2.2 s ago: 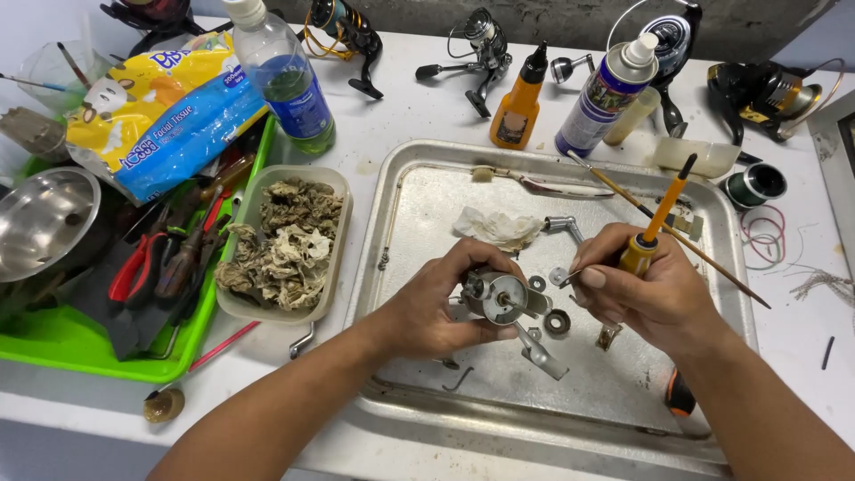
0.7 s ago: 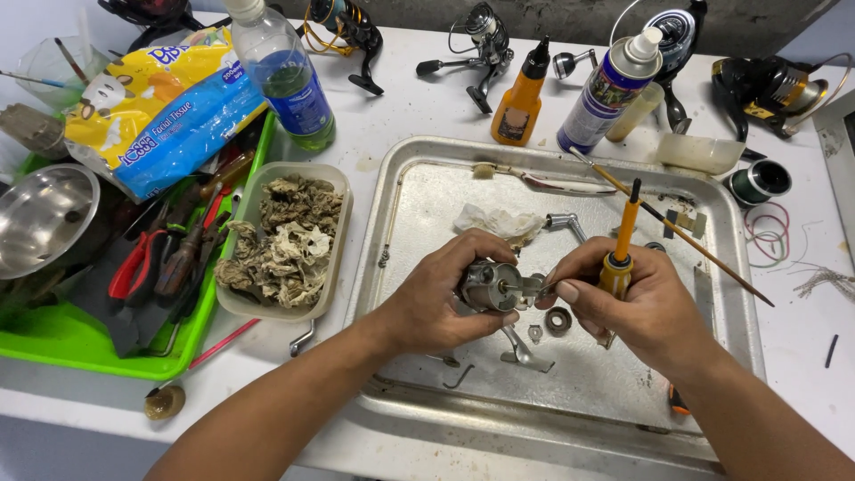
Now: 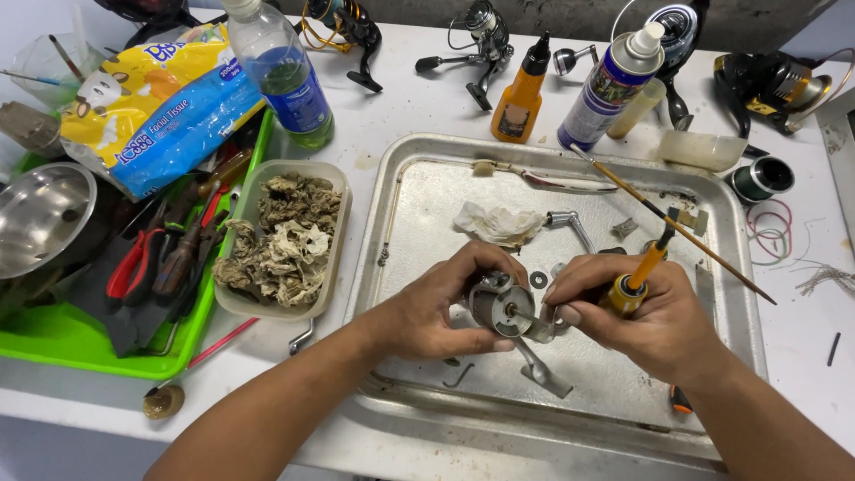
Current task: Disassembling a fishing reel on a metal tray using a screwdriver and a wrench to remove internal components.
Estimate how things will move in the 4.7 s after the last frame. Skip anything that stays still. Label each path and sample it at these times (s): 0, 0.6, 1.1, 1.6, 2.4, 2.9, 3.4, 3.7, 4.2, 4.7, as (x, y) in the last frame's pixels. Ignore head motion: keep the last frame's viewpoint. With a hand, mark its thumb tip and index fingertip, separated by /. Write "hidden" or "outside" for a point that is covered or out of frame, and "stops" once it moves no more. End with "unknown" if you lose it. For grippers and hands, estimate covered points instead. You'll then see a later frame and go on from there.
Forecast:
yellow screwdriver with orange shaft: (631, 287) (632, 245) (634, 251) (622, 253) (627, 238) (614, 244) (613, 249) (607, 251) stops
small metal washer: (554, 315) (562, 280) (565, 265) (567, 264) (572, 256) (561, 264) (556, 266) stops
right hand: (563, 309)/(552, 299) (577, 276)/(565, 266) (576, 263)/(578, 257) (578, 261)/(581, 252) (586, 250)/(587, 246) (574, 261)/(575, 252) (573, 268)/(574, 259) stops

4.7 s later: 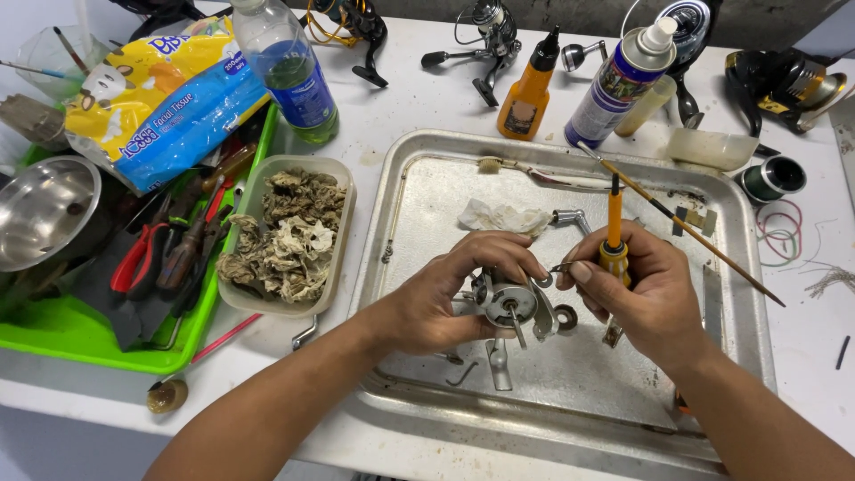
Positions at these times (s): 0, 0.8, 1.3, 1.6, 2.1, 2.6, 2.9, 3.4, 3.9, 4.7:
yellow screwdriver with orange shaft: (613, 251) (612, 254) (609, 265) (644, 283) (609, 284) (607, 288) (605, 286) (582, 286) (563, 298) (573, 301)
small metal washer: (558, 269) (560, 278) (558, 285) (579, 299) (559, 300) (558, 301) (556, 301) (541, 304) hidden hidden
left hand: (513, 330)/(523, 280) (508, 339)/(525, 275) (512, 340)/(528, 276) (514, 335)/(524, 270) (512, 332)/(528, 268) (515, 330)/(528, 266) (512, 329)/(527, 263) (510, 332)/(529, 273) (510, 347)/(514, 277) (514, 342)/(528, 276)
right hand: (576, 269)/(577, 262) (573, 275)/(570, 266) (570, 282)/(568, 270) (588, 295)/(586, 287) (569, 300)/(562, 285) (567, 301)/(563, 288) (571, 300)/(559, 286) (555, 303)/(544, 295) (544, 317)/(528, 306) (540, 323)/(531, 300)

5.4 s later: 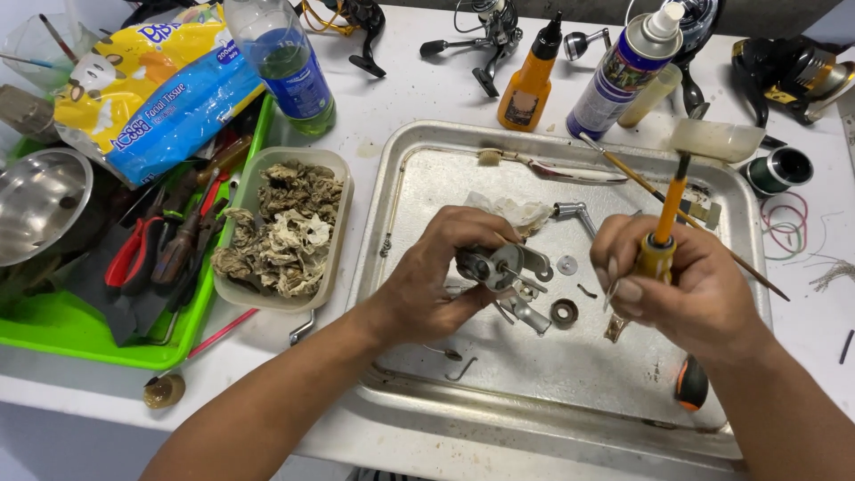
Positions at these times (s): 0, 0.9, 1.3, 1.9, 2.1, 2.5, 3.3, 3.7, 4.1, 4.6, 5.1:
silver fishing reel body: (494, 266) (492, 271) (499, 285) (502, 288) (502, 290) (501, 291) (500, 294) (502, 293) (501, 290) (500, 287) (486, 260)
yellow screwdriver with orange shaft: (659, 246) (603, 327) (572, 343) (573, 354) (576, 353) (575, 356) (575, 349) (569, 343) (575, 348) (615, 296) (620, 274)
left hand: (511, 290)/(500, 240) (516, 294)/(496, 240) (515, 299)/(511, 258) (514, 306)/(511, 261) (514, 307)/(508, 263) (512, 311)/(510, 267) (503, 320)/(511, 271) (509, 317)/(513, 271) (519, 302)/(515, 268) (517, 313)/(489, 267) (513, 294)/(479, 226)
right hand: (618, 292)/(619, 281) (541, 316)/(547, 290) (551, 303)/(527, 294) (528, 322)/(530, 298) (536, 318)/(530, 297) (541, 316)/(524, 298) (533, 314)/(528, 290) (531, 314)/(533, 291) (543, 310)/(542, 303) (568, 276)/(571, 290) (574, 254)/(566, 266)

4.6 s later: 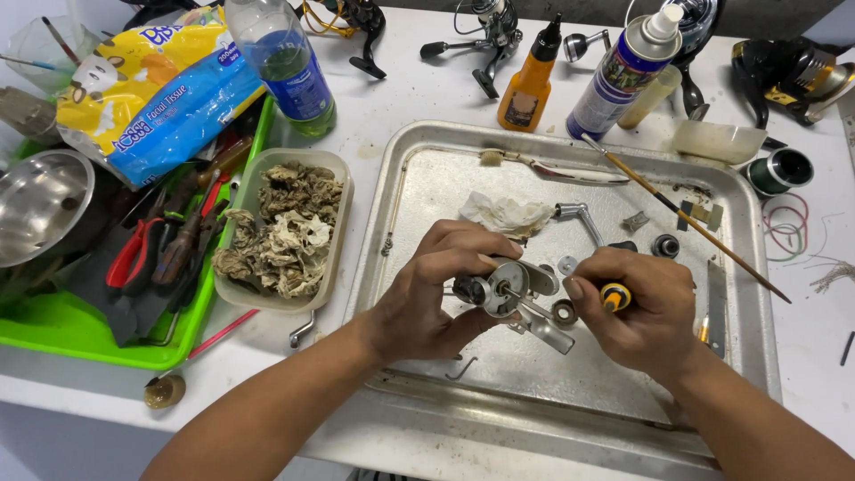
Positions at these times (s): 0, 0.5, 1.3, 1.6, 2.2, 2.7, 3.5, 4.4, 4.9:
silver fishing reel body: (500, 287) (485, 260) (483, 245) (486, 251) (471, 265) (477, 280) (483, 286) stops
yellow screwdriver with orange shaft: (615, 297) (620, 275) (631, 245) (629, 247) (622, 242) (603, 283) (614, 283) (603, 286) (614, 290)
left hand: (516, 313)/(488, 268) (512, 294)/(478, 226) (494, 282)/(480, 208) (500, 291)/(493, 218) (476, 299)/(494, 240) (485, 320)/(504, 256) (496, 326)/(513, 270) (504, 329)/(513, 285) (503, 323)/(515, 281)
right hand: (568, 277)/(571, 290) (574, 255)/(565, 267) (589, 233)/(573, 242) (586, 237)/(570, 244) (626, 269)/(612, 221) (617, 302)/(586, 262) (629, 306)/(607, 268) (626, 296)/(603, 281) (621, 303)/(605, 295)

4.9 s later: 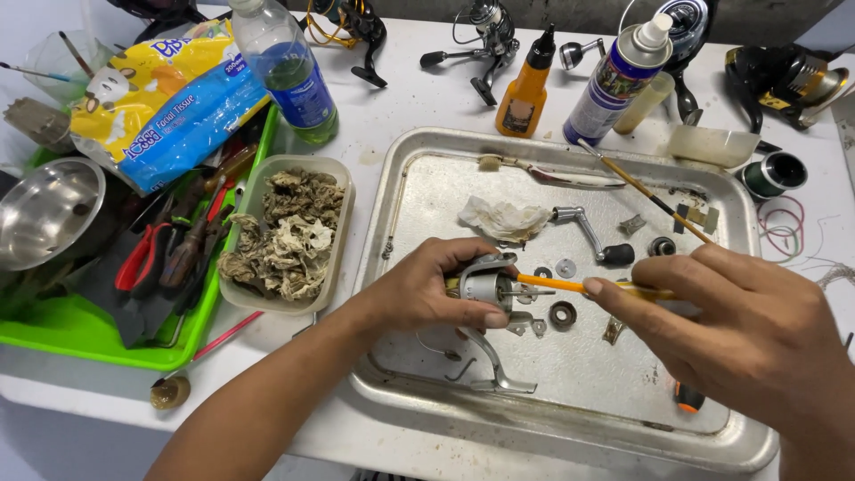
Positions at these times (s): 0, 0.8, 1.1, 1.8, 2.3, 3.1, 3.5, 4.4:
silver fishing reel body: (482, 286) (475, 278) (479, 283) (474, 282) (477, 288) (476, 278) (475, 276) (470, 268)
yellow screwdriver with orange shaft: (608, 290) (595, 278) (610, 289) (603, 271) (604, 288) (604, 270) (602, 267) (598, 246)
left hand: (500, 323)/(513, 282) (489, 313)/(502, 277) (490, 317)/(505, 281) (483, 312)/(506, 266) (482, 322)/(505, 274) (482, 312)/(504, 265) (482, 308)/(503, 261) (480, 299)/(499, 252)
right hand: (616, 302)/(599, 294) (602, 294)/(588, 267) (628, 316)/(640, 235) (678, 260)/(677, 226) (680, 313)/(700, 252) (684, 272)/(671, 230) (676, 256)/(668, 222) (648, 259)/(659, 192)

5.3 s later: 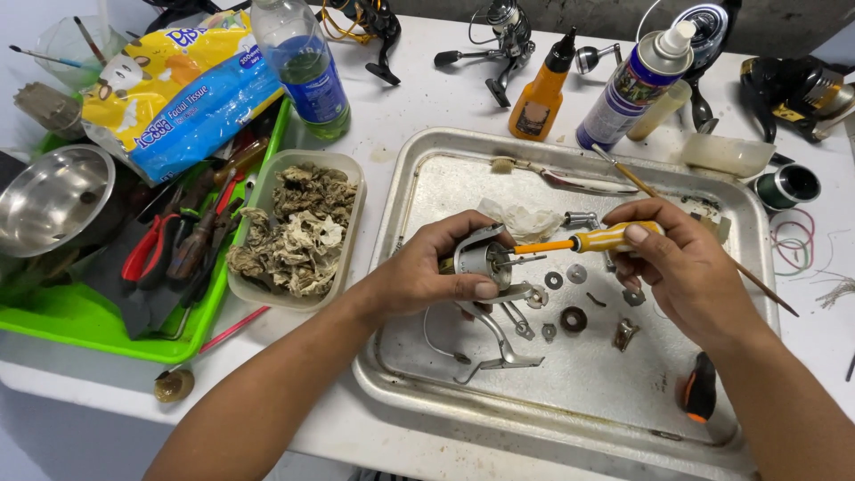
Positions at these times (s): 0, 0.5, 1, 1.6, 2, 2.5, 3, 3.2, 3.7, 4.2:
silver fishing reel body: (482, 263) (483, 260) (471, 265) (478, 307) (480, 309) (475, 296) (484, 279) stops
yellow screwdriver with orange shaft: (590, 240) (591, 237) (609, 211) (506, 185) (480, 179) (510, 155) (578, 264) (565, 276) (563, 282) (563, 283)
left hand: (494, 293)/(510, 244) (488, 288)/(509, 239) (472, 287)/(495, 242) (480, 335)/(517, 283) (487, 336)/(522, 289) (483, 324)/(517, 271) (483, 306)/(498, 235) (484, 299)/(503, 234) (484, 293)/(508, 237) (484, 287)/(510, 235)
right hand: (632, 231)/(610, 225) (633, 229)/(610, 224) (648, 209)/(633, 205) (529, 192)/(531, 173) (498, 197)/(498, 176) (535, 177)/(527, 162) (533, 281)/(524, 256) (516, 287)/(502, 266) (510, 303)/(501, 287) (514, 298)/(506, 286)

